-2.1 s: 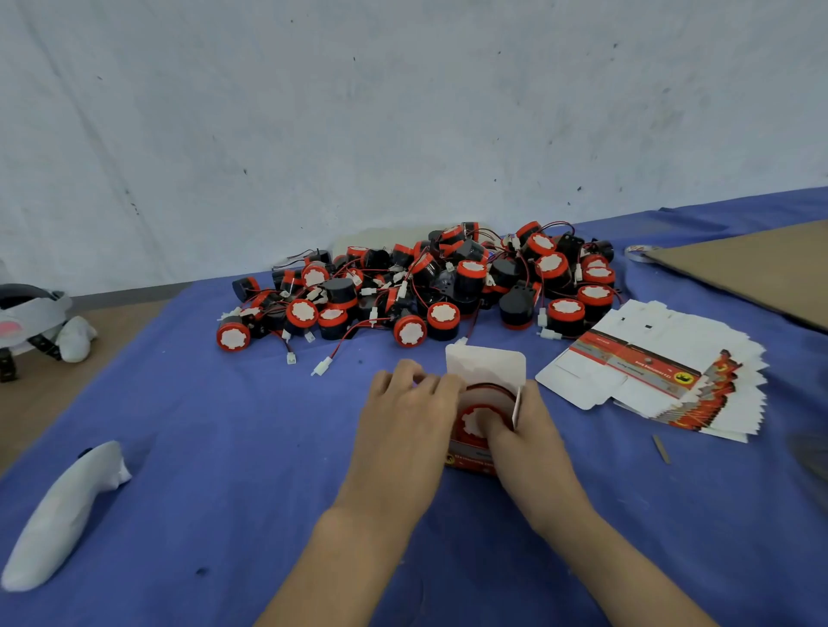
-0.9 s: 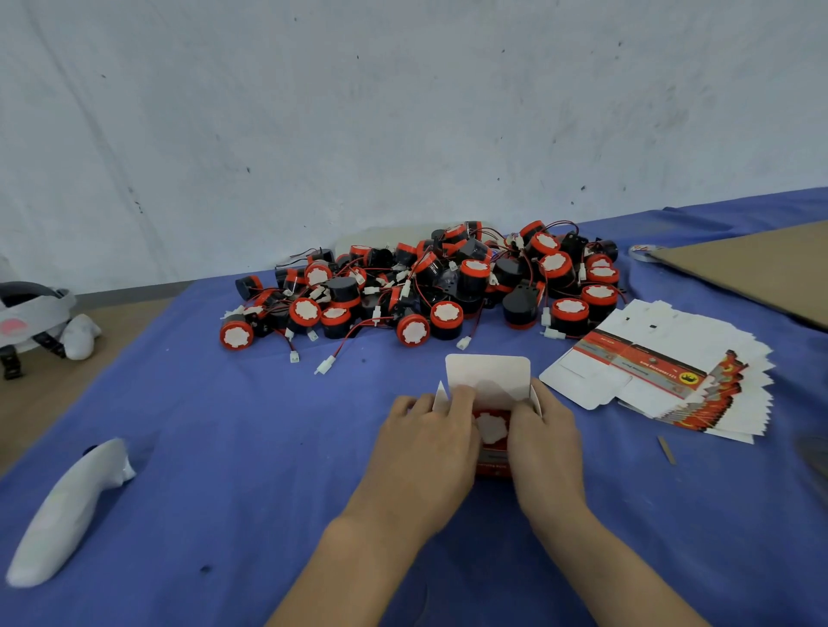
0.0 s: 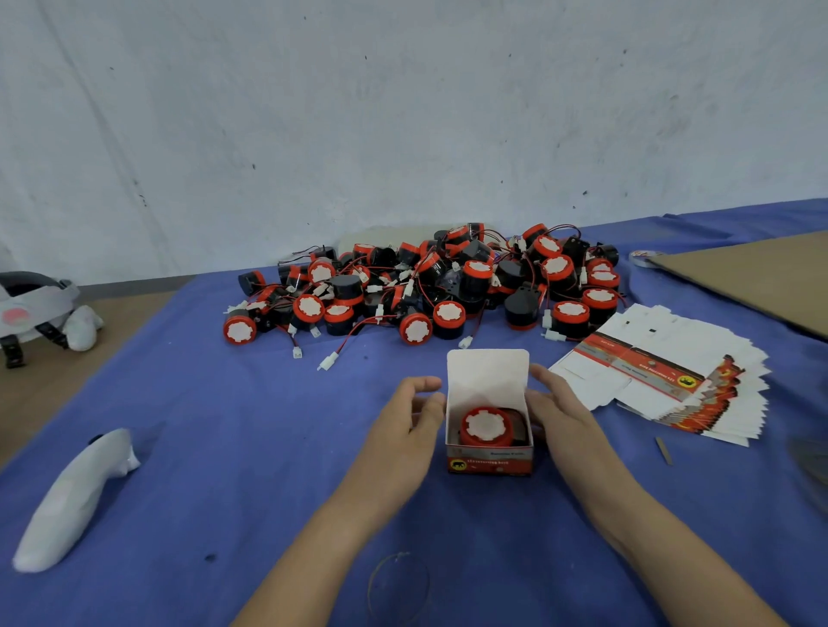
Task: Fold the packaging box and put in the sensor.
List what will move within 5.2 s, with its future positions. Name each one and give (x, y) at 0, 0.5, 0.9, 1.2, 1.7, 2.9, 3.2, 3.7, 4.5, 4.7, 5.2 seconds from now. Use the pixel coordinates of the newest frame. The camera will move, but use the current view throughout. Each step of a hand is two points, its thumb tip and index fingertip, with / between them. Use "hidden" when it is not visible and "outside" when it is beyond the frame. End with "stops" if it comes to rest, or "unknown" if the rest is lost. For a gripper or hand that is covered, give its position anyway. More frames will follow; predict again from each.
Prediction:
red and white packaging box: (489, 437) (491, 437) (491, 441) (491, 439) (488, 440) (489, 441) (486, 440) (487, 439) (496, 387) (519, 384) (682, 427)
left hand: (436, 391)/(447, 383) (463, 405)/(469, 384) (455, 406)/(472, 408) (456, 414)/(474, 412) (484, 450)/(482, 405) (472, 443)/(483, 430) (466, 450)/(483, 430) (467, 457)/(481, 438) (469, 356)/(484, 369) (493, 352)/(510, 365) (644, 406)/(679, 413)
right hand: (524, 388)/(520, 359) (506, 404)/(496, 383) (526, 405)/(489, 404) (532, 418)/(495, 407) (510, 461)/(487, 422) (518, 456)/(490, 415) (518, 461)/(490, 419) (518, 458)/(486, 422) (514, 358)/(501, 378) (544, 354)/(528, 378) outside/(768, 402)

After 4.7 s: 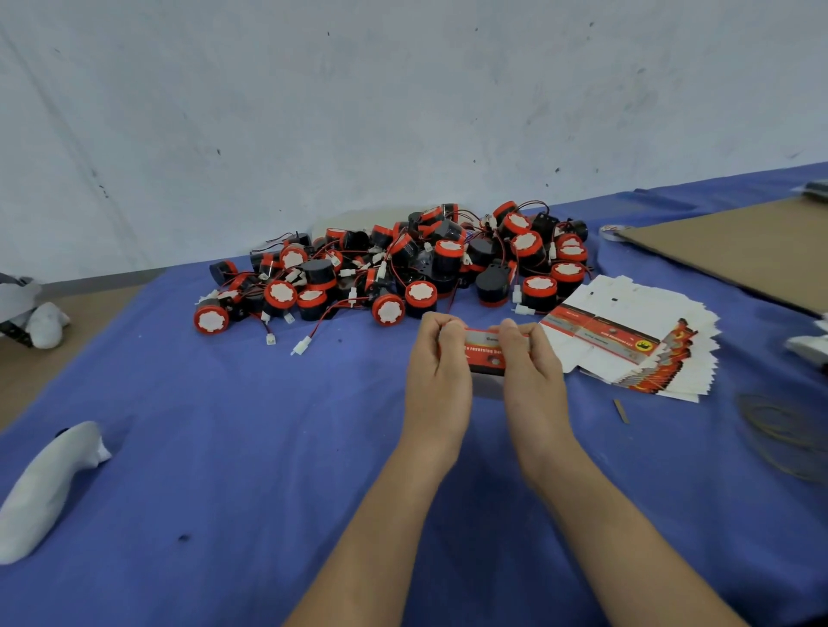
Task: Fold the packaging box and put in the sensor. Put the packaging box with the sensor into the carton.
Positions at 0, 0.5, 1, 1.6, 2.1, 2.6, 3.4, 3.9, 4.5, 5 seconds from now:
red and white packaging box: (484, 356) (631, 385) hidden hidden hidden hidden hidden hidden hidden hidden
red and white packaging box: (599, 332) (599, 332) (599, 332) (589, 332) (579, 340) (496, 378) (418, 423) (411, 430) (407, 405) (393, 400)
left hand: (455, 324)/(471, 337) (592, 366)/(625, 371) outside (317, 357)/(355, 351) (304, 359)/(326, 343) (312, 375)/(337, 368) (330, 391)/(337, 399) (375, 390)/(393, 394) (384, 353)/(413, 361) (302, 329)/(372, 323)
right hand: (504, 325)/(490, 348) (784, 369)/(704, 355) outside/(802, 354) (560, 353)/(576, 307) (519, 361)/(526, 335) (487, 371)/(474, 343) (469, 376)/(467, 352) (448, 358)/(454, 329) (416, 364)/(432, 323) (394, 371)/(417, 304)

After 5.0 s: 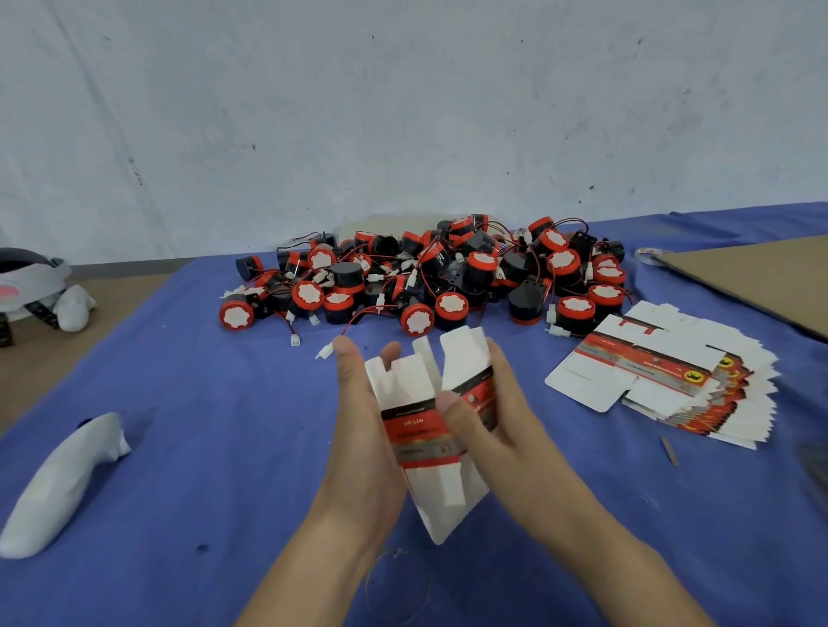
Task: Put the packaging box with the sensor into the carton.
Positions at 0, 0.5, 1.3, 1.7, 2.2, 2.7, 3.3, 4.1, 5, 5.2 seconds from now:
red and white packaging box: (437, 424) (423, 421) (433, 378) (445, 404) (463, 419) (469, 418) (477, 427) (445, 436) (466, 423) (465, 424)
left hand: (350, 342)/(414, 337) (340, 335)/(408, 334) (466, 382)/(411, 327) (457, 416)/(419, 341) (495, 463)/(446, 345) (501, 473)/(465, 368) (494, 446)/(462, 350) (432, 396)/(431, 400) (462, 396)/(456, 367) (459, 393)/(457, 370)
right hand: (444, 394)/(465, 322) (447, 386)/(443, 337) (404, 454)/(468, 319) (524, 341)/(497, 314) (491, 384)/(438, 394) (477, 389)/(446, 361) (483, 393)/(453, 367) (434, 429)/(427, 377) (424, 470)/(460, 332) (422, 467)/(455, 337)

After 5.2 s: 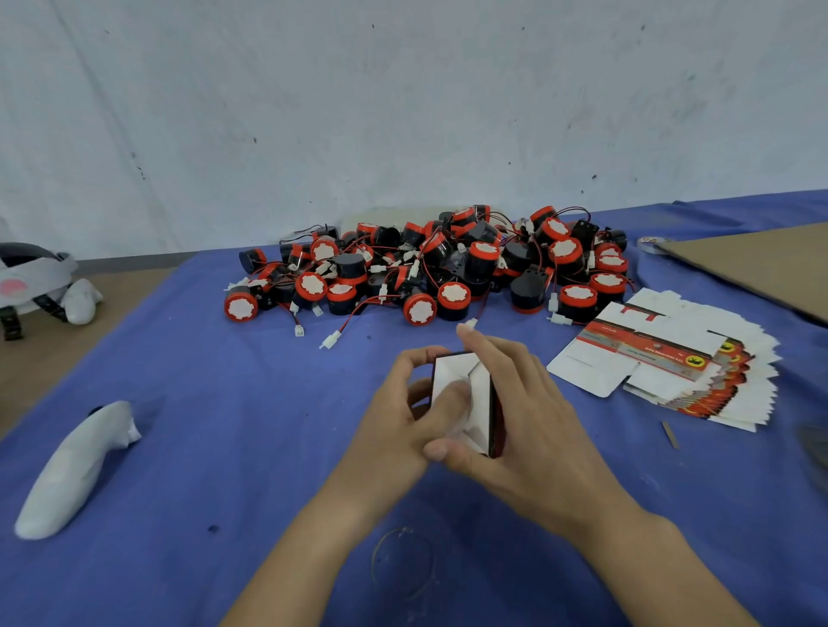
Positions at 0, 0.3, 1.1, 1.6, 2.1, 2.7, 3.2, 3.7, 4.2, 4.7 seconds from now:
red and white packaging box: (467, 403) (473, 389) (455, 393) (491, 384) (492, 377) stops
red and black round sensor: (419, 308) (419, 308) (419, 308) (419, 308) (423, 307) (531, 338) (528, 358) (580, 343) (624, 340) (578, 322)
left hand: (461, 377)/(459, 354) (424, 351)/(467, 364) (454, 436)/(478, 434) (408, 320)/(424, 300) (350, 306)/(356, 303) (442, 175)/(488, 158) (396, 202)/(419, 174) (447, 290)/(460, 287) (574, 412)/(577, 407) (558, 317)/(565, 295)
right hand: (426, 446)/(457, 321) (453, 423)/(468, 316) (481, 442)/(480, 359) (496, 410)/(528, 329) (544, 342)/(562, 300) (536, 321)/(526, 253) (541, 343)/(501, 321) (591, 306)/(552, 289) (670, 314)/(621, 305) (587, 280)/(589, 270)

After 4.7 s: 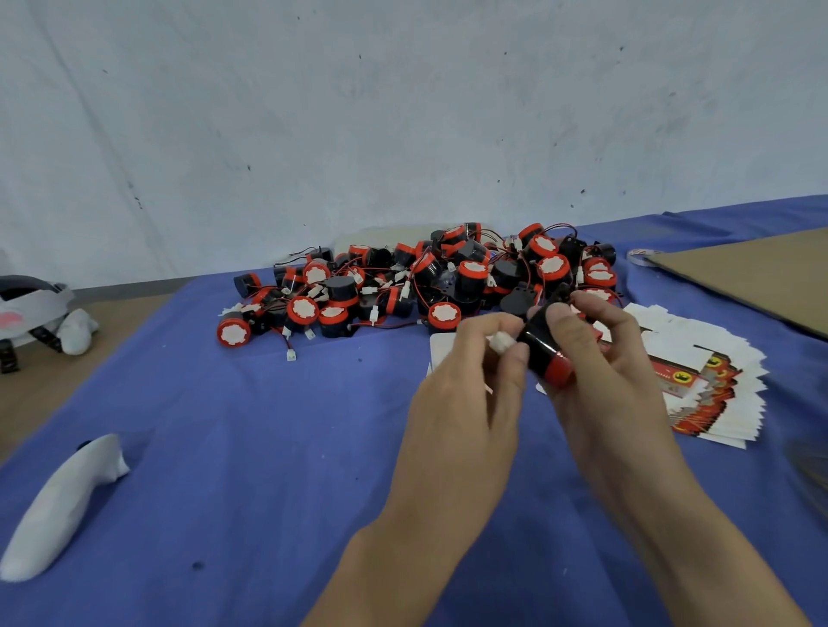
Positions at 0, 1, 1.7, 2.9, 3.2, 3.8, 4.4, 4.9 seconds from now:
red and white packaging box: (442, 356) (442, 356) (463, 416) (468, 414) (469, 414) (456, 419) (461, 417) (466, 423)
red and black round sensor: (554, 346) (497, 338) (457, 373) (469, 411) stops
left hand: (529, 345)/(536, 323) (482, 329)/(476, 289) (433, 334)/(431, 317) (436, 401)/(437, 379) (426, 385)/(431, 361) (408, 400)/(434, 377) (408, 370)/(418, 364) (440, 390)/(448, 378)
right hand: (556, 308)/(563, 294) (559, 327)/(535, 323) (475, 438)/(495, 363) (458, 451)/(471, 398) (459, 443)/(474, 389) (464, 446)/(471, 384) (505, 412)/(488, 370) (483, 402)/(482, 407)

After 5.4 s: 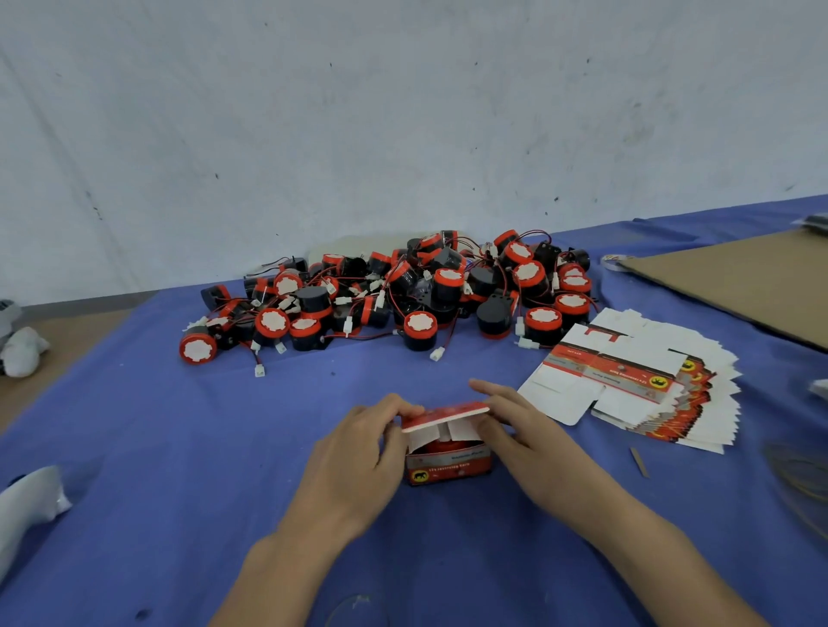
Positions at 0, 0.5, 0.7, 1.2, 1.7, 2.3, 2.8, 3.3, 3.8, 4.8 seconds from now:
red and white packaging box: (446, 443) (448, 446) (446, 449) (449, 451) (449, 453) (450, 453) (448, 453) (447, 453) (448, 417) (459, 471)
left hand: (398, 419)/(424, 412) (435, 444)/(439, 408) (433, 457)/(446, 417) (434, 451)/(452, 420) (436, 446)/(448, 421) (432, 455)/(445, 420) (434, 466)/(445, 432) (437, 469)/(448, 445) (433, 394)/(443, 387) (419, 433)/(454, 449)
right hand: (474, 414)/(462, 429) (467, 434)/(446, 413) (461, 454)/(443, 408) (461, 450)/(444, 415) (473, 438)/(443, 415) (473, 447)/(440, 421) (470, 466)/(439, 431) (468, 467)/(438, 430) (468, 370)/(442, 390) (475, 428)/(463, 463)

